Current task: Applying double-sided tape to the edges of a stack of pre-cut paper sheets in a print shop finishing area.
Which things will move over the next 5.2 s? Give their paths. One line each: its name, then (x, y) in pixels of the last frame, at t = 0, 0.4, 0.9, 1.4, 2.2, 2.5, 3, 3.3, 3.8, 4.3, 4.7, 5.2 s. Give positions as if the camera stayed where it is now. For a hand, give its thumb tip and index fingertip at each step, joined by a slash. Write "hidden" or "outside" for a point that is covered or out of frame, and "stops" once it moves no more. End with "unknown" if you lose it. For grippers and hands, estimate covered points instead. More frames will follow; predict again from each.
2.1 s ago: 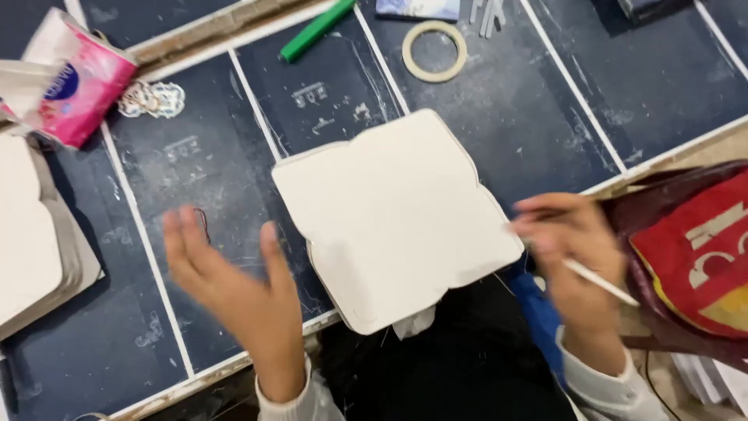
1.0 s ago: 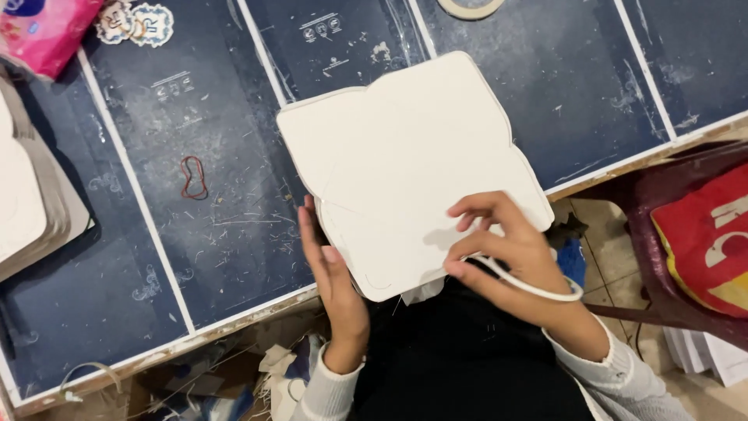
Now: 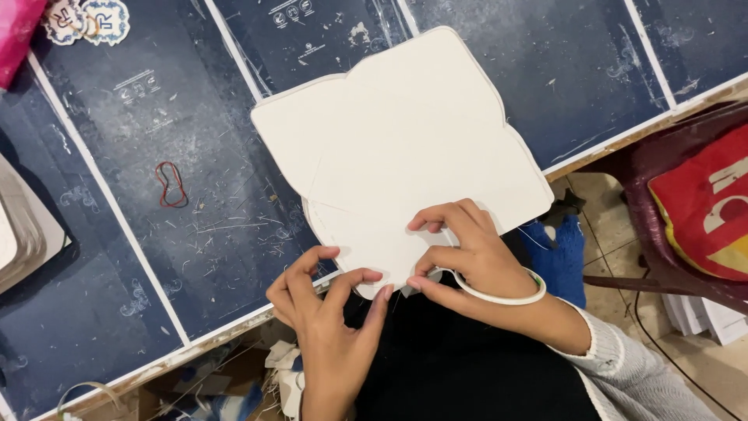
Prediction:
thin white double-sided tape roll: (500, 292) (550, 271) (539, 279) (529, 261) (495, 301) (482, 308) (541, 266) (534, 274) (529, 260) (541, 301) (480, 296) (541, 277)
stack of white die-cut paper sheets: (399, 161) (399, 161) (399, 161) (391, 141) (393, 140) (393, 140) (393, 140) (393, 140) (397, 115) (400, 115) (416, 114) (416, 114)
left hand: (389, 286)/(379, 279) (387, 284)/(380, 283) (452, 251)/(440, 232) (423, 231)/(421, 189) (380, 265)/(370, 219) (389, 279)/(365, 239) (385, 279)/(365, 238) (443, 251)/(435, 216) (419, 226)/(425, 186) (437, 228)/(418, 180) (375, 275)/(366, 232) (388, 277)/(365, 232)
right hand: (409, 280)/(421, 281) (468, 245)/(476, 244) (465, 241)/(479, 242) (460, 221)/(453, 216) (414, 284)/(413, 281) (396, 285)/(404, 279) (468, 241)/(477, 242) (468, 240)/(478, 243) (458, 224)/(457, 219) (468, 253)/(472, 248) (402, 287)/(407, 283) (467, 249)/(479, 246)

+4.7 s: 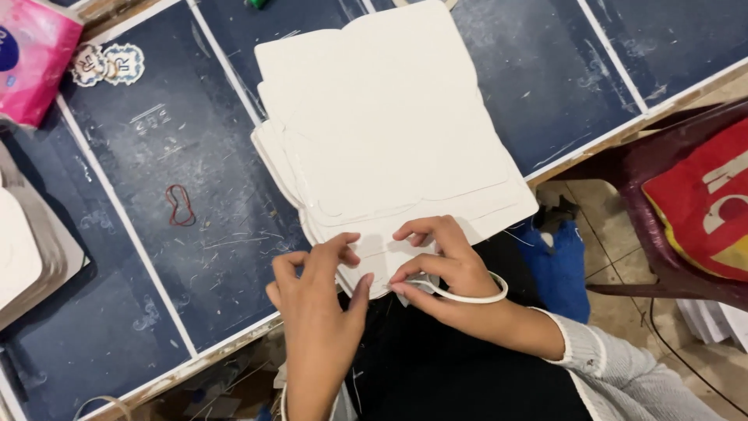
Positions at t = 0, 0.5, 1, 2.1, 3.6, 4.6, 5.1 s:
thin white double-sided tape roll: (465, 294) (522, 273) (524, 271) (494, 288) (514, 261) (502, 290) (474, 305)
stack of white die-cut paper sheets: (383, 131) (383, 131) (383, 131) (383, 131) (389, 110) (392, 104) (392, 104)
left hand: (368, 278)/(357, 238) (381, 280)/(358, 239) (450, 260)/(441, 211) (394, 233)/(385, 195) (429, 246)/(433, 200) (404, 234)/(395, 197) (384, 281)/(363, 242)
right hand: (393, 287)/(397, 284) (452, 250)/(464, 247) (458, 244)/(467, 243) (423, 279)/(421, 268) (447, 232)/(451, 226) (428, 276)/(428, 264) (402, 288)/(394, 275)

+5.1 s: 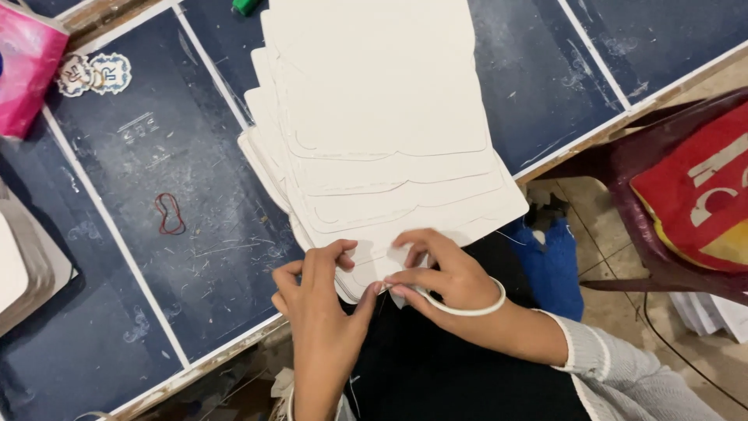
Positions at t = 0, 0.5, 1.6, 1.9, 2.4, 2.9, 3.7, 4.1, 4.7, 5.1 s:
thin white double-sided tape roll: (466, 304) (515, 268) (531, 267) (522, 259) (491, 254) (526, 297) (548, 231) (466, 279) (465, 285) (510, 243)
stack of white die-cut paper sheets: (376, 111) (376, 111) (378, 98) (372, 89) (364, 87) (365, 85) (353, 98) stops
left hand: (377, 284)/(355, 245) (386, 279)/(363, 242) (336, 269)/(367, 211) (306, 257)/(343, 218) (396, 238)/(390, 182) (406, 232)/(380, 181) (302, 254)/(264, 227) (355, 265)/(353, 259) (370, 271)/(353, 265) (371, 270)/(356, 263)
right hand: (395, 290)/(386, 277) (448, 248)/(458, 248) (457, 220)/(458, 215) (448, 216)/(447, 209) (424, 222)/(421, 218) (457, 249)/(459, 249) (494, 176)/(489, 156) (385, 271)/(388, 268) (391, 266)/(382, 262) (444, 224)/(451, 225)

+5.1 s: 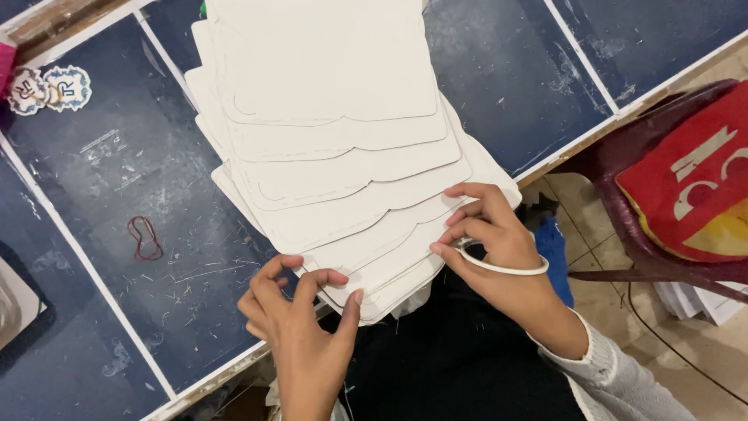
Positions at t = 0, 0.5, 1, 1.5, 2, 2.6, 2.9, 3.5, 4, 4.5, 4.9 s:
thin white double-sided tape roll: (504, 264) (511, 280) (522, 281) (493, 269) (507, 306) (481, 323) (519, 273) (543, 295) (522, 273) (506, 258) (474, 253)
stack of white die-cut paper sheets: (333, 112) (333, 112) (341, 100) (338, 100) (346, 116) (346, 116) (346, 116) (350, 116) (348, 114) (346, 106) (338, 96)
left hand: (361, 295)/(346, 288) (443, 270)/(422, 227) (343, 258)/(373, 211) (399, 244)/(375, 196) (377, 254)/(369, 206) (381, 303)/(355, 268) (376, 302)/(353, 271) (397, 265)/(422, 221) (402, 270)/(393, 227) (343, 254)/(262, 221) (376, 236)/(371, 164)
right hand: (435, 245)/(442, 245) (440, 247)/(448, 248) (437, 238)/(442, 227) (426, 231)/(425, 228) (428, 285)/(429, 273) (401, 297)/(412, 274) (449, 254)/(459, 256) (458, 250)/(468, 245) (437, 236)/(440, 230) (428, 209)/(437, 199) (407, 224)/(403, 218)

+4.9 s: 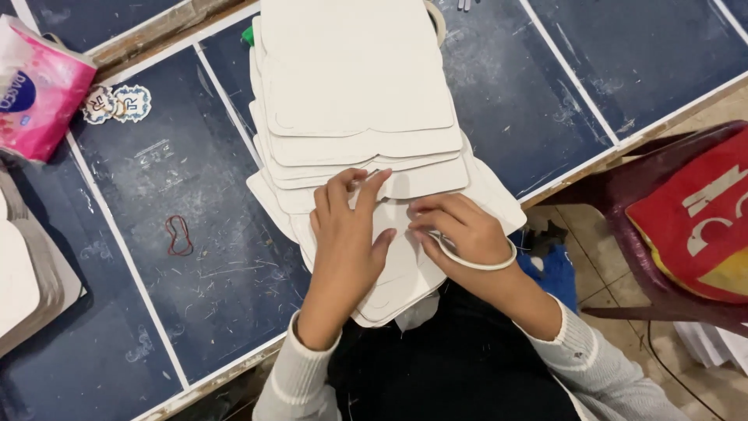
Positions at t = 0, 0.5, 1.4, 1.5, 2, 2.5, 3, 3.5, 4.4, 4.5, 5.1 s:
thin white double-sided tape roll: (476, 258) (482, 278) (450, 310) (475, 298) (494, 273) (490, 260) (498, 293) (479, 309) (535, 287) (545, 294) (512, 285)
stack of white die-cut paper sheets: (361, 115) (363, 116) (363, 127) (363, 127) (363, 127) (365, 116) (365, 123) (369, 133) stops
left hand: (386, 240)/(386, 174) (400, 235)/(375, 173) (361, 287)/(334, 243) (361, 289)/(334, 244) (408, 265)/(380, 214) (413, 240)/(399, 177) (414, 248)/(378, 176) (395, 297)/(367, 243) (468, 286)/(447, 230) (430, 264)/(446, 226) (424, 264)/(409, 209)
right hand: (416, 229)/(413, 223) (423, 240)/(424, 239) (380, 287)/(373, 276) (405, 273)/(410, 257) (433, 251)/(445, 250) (431, 234)/(433, 228) (438, 254)/(438, 251) (409, 304)/(414, 299) (465, 260)/(470, 260) (468, 258)/(478, 254) (447, 251)/(448, 249)

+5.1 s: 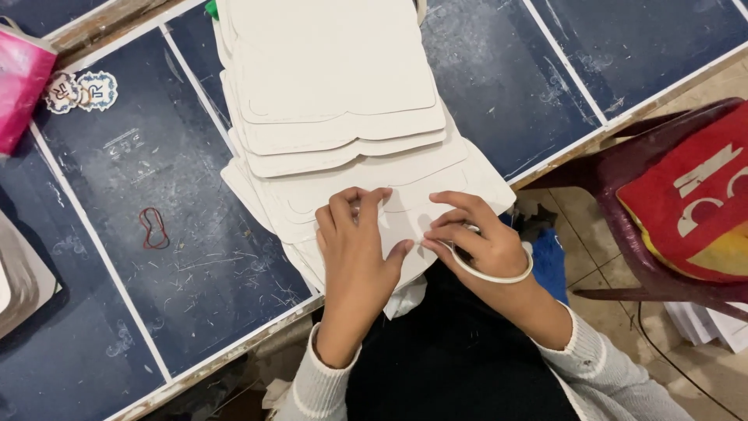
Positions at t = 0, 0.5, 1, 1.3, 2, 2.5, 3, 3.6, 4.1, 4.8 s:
thin white double-sided tape roll: (492, 270) (481, 293) (460, 305) (510, 257) (512, 272) (489, 264) (481, 300) (491, 291) (505, 261) (488, 264)
left hand: (404, 251)/(387, 194) (380, 258)/(374, 207) (381, 287)/(349, 252) (378, 286)/(348, 253) (423, 247)/(398, 208) (401, 242)/(383, 196) (388, 258)/(377, 207) (379, 286)/(353, 248) (425, 256)/(416, 216) (394, 246)/(380, 190)
right hand: (426, 236)/(427, 234) (412, 280)/(415, 273) (398, 284)/(386, 272) (446, 245)/(454, 245) (436, 237)/(443, 228) (424, 229)/(425, 227) (409, 282)/(412, 274) (421, 272)/(427, 260) (442, 244)/(456, 246) (422, 229)/(423, 227)

